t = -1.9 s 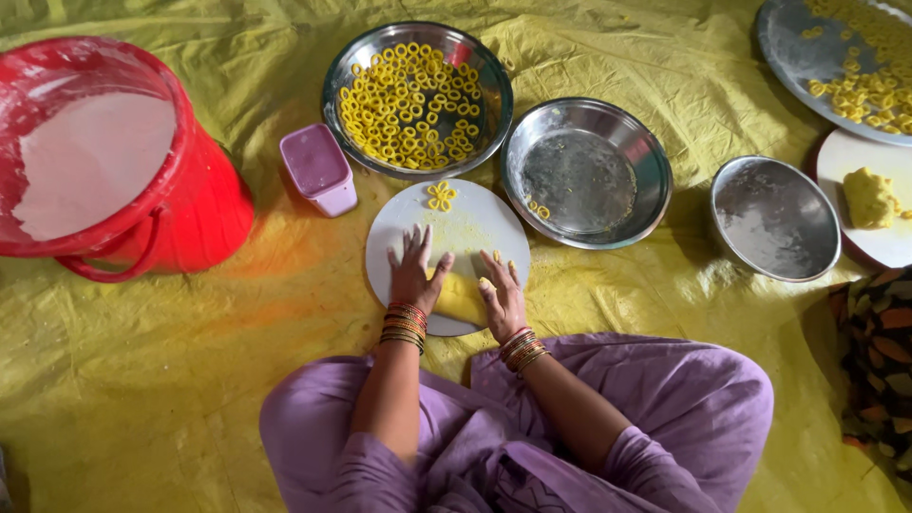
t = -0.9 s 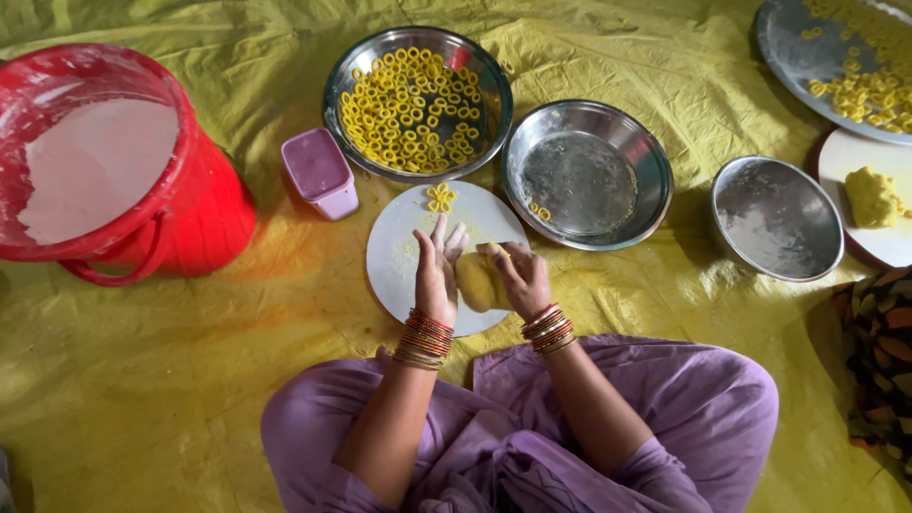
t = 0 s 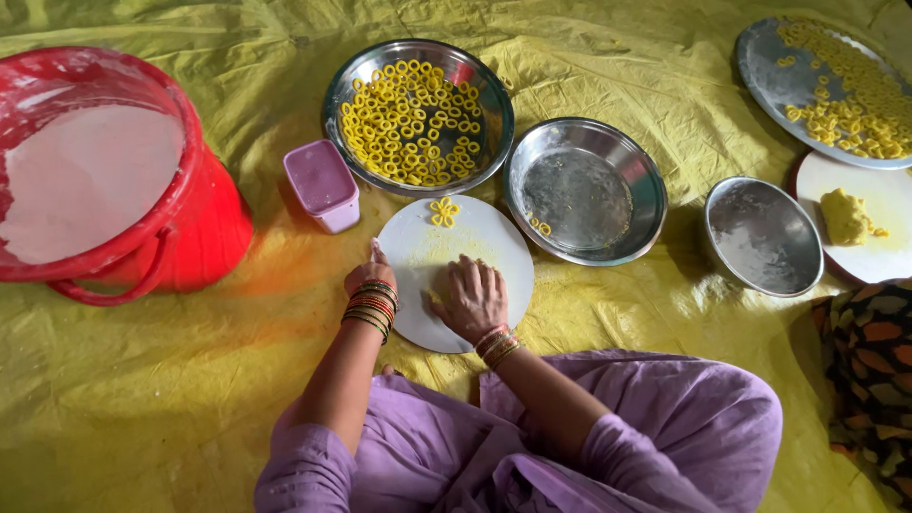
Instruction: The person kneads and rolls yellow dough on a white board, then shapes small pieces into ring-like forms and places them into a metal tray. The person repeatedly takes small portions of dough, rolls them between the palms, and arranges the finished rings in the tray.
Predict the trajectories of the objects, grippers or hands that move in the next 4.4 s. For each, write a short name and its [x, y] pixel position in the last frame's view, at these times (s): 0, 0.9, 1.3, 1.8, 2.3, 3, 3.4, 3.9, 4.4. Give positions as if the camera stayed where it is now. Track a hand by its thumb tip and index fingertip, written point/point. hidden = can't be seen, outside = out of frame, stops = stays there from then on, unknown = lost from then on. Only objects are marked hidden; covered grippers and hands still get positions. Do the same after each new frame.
yellow dough lump: [463, 288] [488, 247] [470, 302] [470, 261] [500, 258] [490, 261] [495, 250] [463, 296] [469, 278]
left hand: [380, 254]/[368, 251] [382, 271]/[374, 260] [387, 281]/[383, 272] [385, 272]/[377, 262] [391, 281]/[390, 278] [393, 275]/[390, 270] [394, 283]/[392, 277] [385, 277]/[380, 261] [385, 289]/[383, 281]
right hand: [431, 297]/[454, 262] [491, 251]/[490, 224] [439, 323]/[460, 276] [436, 238]/[450, 243] [470, 291]/[485, 236] [435, 244]/[451, 249] [443, 207]/[465, 229] [474, 289]/[473, 262] [459, 260]/[474, 261]

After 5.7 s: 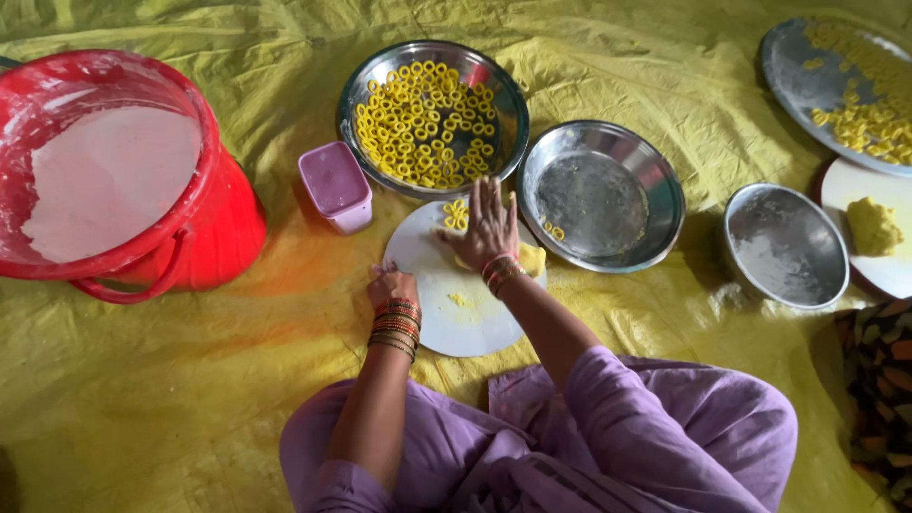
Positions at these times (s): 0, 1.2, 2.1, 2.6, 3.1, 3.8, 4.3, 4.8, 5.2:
yellow dough lump: [510, 256] [493, 261] [499, 312] [514, 267] [499, 308] [497, 297] [488, 284] [565, 227] [600, 232]
left hand: [403, 290]/[400, 284] [399, 274]/[398, 274] [393, 267]/[382, 265] [392, 279]/[387, 269] [386, 272]/[388, 271] [406, 296]/[386, 275] [406, 293]/[383, 281] [416, 292]/[389, 277] [421, 312]/[391, 250]
right hand: [439, 227]/[484, 177] [451, 244]/[493, 198] [435, 322]/[462, 275] [441, 213]/[484, 172] [418, 270]/[458, 223] [558, 291]/[569, 280] [489, 314]/[500, 263] [558, 245]/[581, 227] [581, 244]/[622, 210]

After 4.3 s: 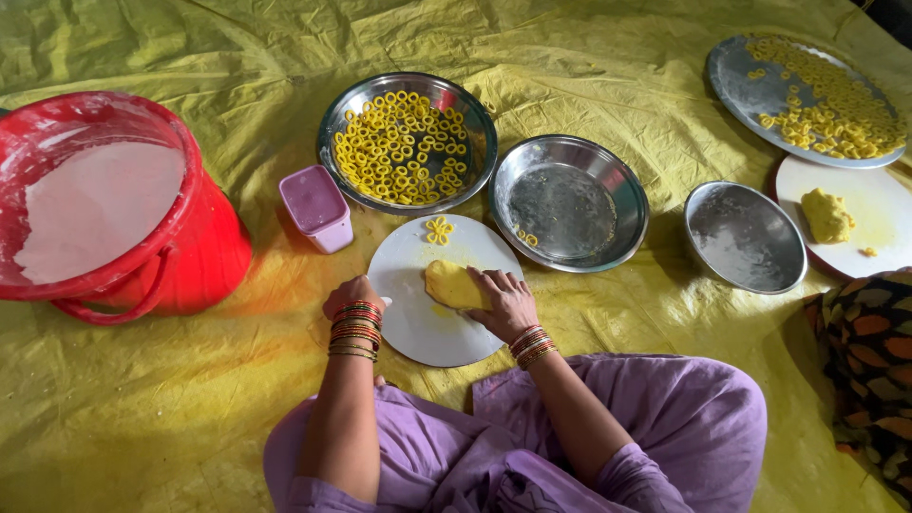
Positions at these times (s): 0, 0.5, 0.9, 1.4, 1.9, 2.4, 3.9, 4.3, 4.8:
yellow dough lump: [465, 289] [533, 232] [566, 234] [575, 243] stops
left hand: [387, 304]/[365, 295] [396, 302]/[370, 290] [403, 321]/[371, 265] [387, 289]/[378, 273] [404, 355]/[392, 279] [399, 366]/[393, 279] [115, 216]/[111, 231] [98, 187]/[106, 193] [423, 273]/[428, 261]
right hand: [466, 316]/[472, 267] [527, 248]/[547, 229] [549, 247]/[582, 212] [431, 323]/[471, 272] [428, 287]/[465, 238] [439, 356]/[443, 305] [445, 284]/[479, 246] [444, 286]/[479, 247] [440, 313]/[436, 284]

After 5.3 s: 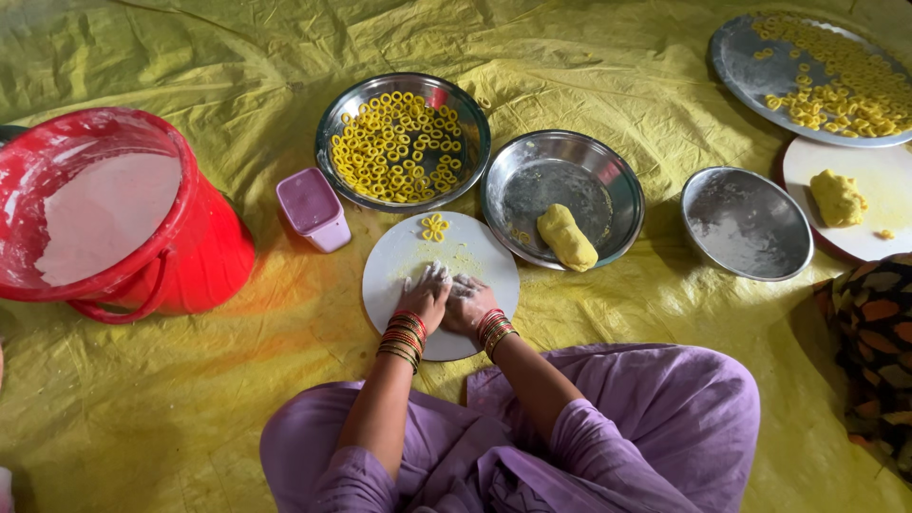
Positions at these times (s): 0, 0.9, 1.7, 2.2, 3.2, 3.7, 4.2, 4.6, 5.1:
left hand: [448, 283]/[440, 269] [413, 256]/[423, 250] [426, 269]/[443, 262] [417, 258]/[436, 254] [390, 260]/[426, 262] [397, 272]/[426, 253] [420, 271]/[436, 265] [416, 255]/[434, 278] [400, 260]/[436, 256]
right hand: [443, 309]/[444, 287] [448, 318]/[435, 304] [433, 280]/[433, 254] [447, 260]/[419, 232] [420, 309]/[420, 287] [417, 293]/[417, 275] [420, 304]/[426, 286] [415, 310]/[429, 282] [428, 312]/[432, 288]

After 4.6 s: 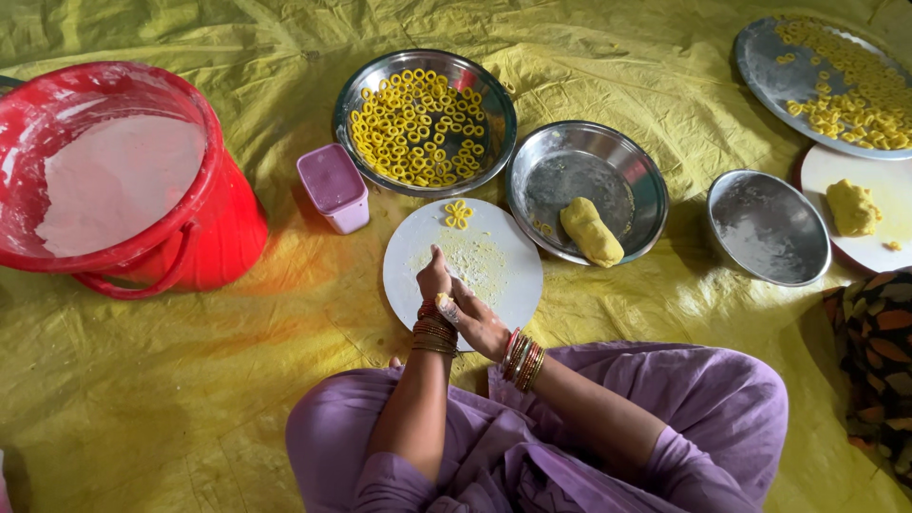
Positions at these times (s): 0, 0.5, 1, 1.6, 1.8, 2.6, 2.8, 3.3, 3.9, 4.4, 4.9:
left hand: [433, 244]/[449, 270] [417, 249]/[453, 247] [438, 265]/[448, 256] [464, 267]/[467, 270] [457, 256]/[469, 268] [446, 268]/[473, 269] [437, 259]/[478, 259] [446, 268]/[474, 250] [482, 278]/[476, 272] [436, 265]/[463, 252] [435, 257]/[488, 247]
right hand: [441, 304]/[449, 274] [446, 306]/[448, 280] [439, 260]/[471, 224] [452, 287]/[463, 232] [454, 299]/[461, 244] [460, 264]/[455, 269] [452, 293]/[461, 275] [450, 302]/[467, 257] [442, 330]/[479, 258] [437, 315]/[451, 260] [450, 239]/[466, 212]

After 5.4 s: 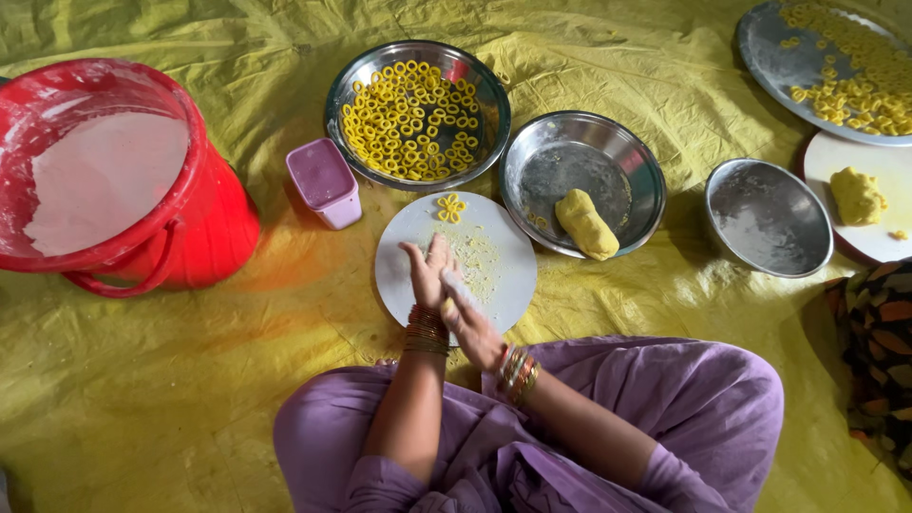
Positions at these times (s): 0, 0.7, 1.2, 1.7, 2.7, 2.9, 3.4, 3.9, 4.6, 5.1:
left hand: [395, 248]/[439, 232] [438, 236]/[453, 233] [411, 256]/[404, 243] [412, 269]/[377, 239] [398, 263]/[375, 246] [398, 266]/[375, 251] [390, 263]/[378, 255] [395, 266]/[378, 255] [423, 245]/[381, 224] [417, 231]/[386, 215]
right hand: [449, 312]/[450, 274] [467, 294]/[479, 253] [437, 328]/[443, 282] [436, 282]/[467, 231] [431, 256]/[451, 204] [470, 245]/[495, 195] [386, 288]/[408, 232] [446, 263]/[475, 208] [492, 251]/[511, 210] [497, 243]/[511, 206]

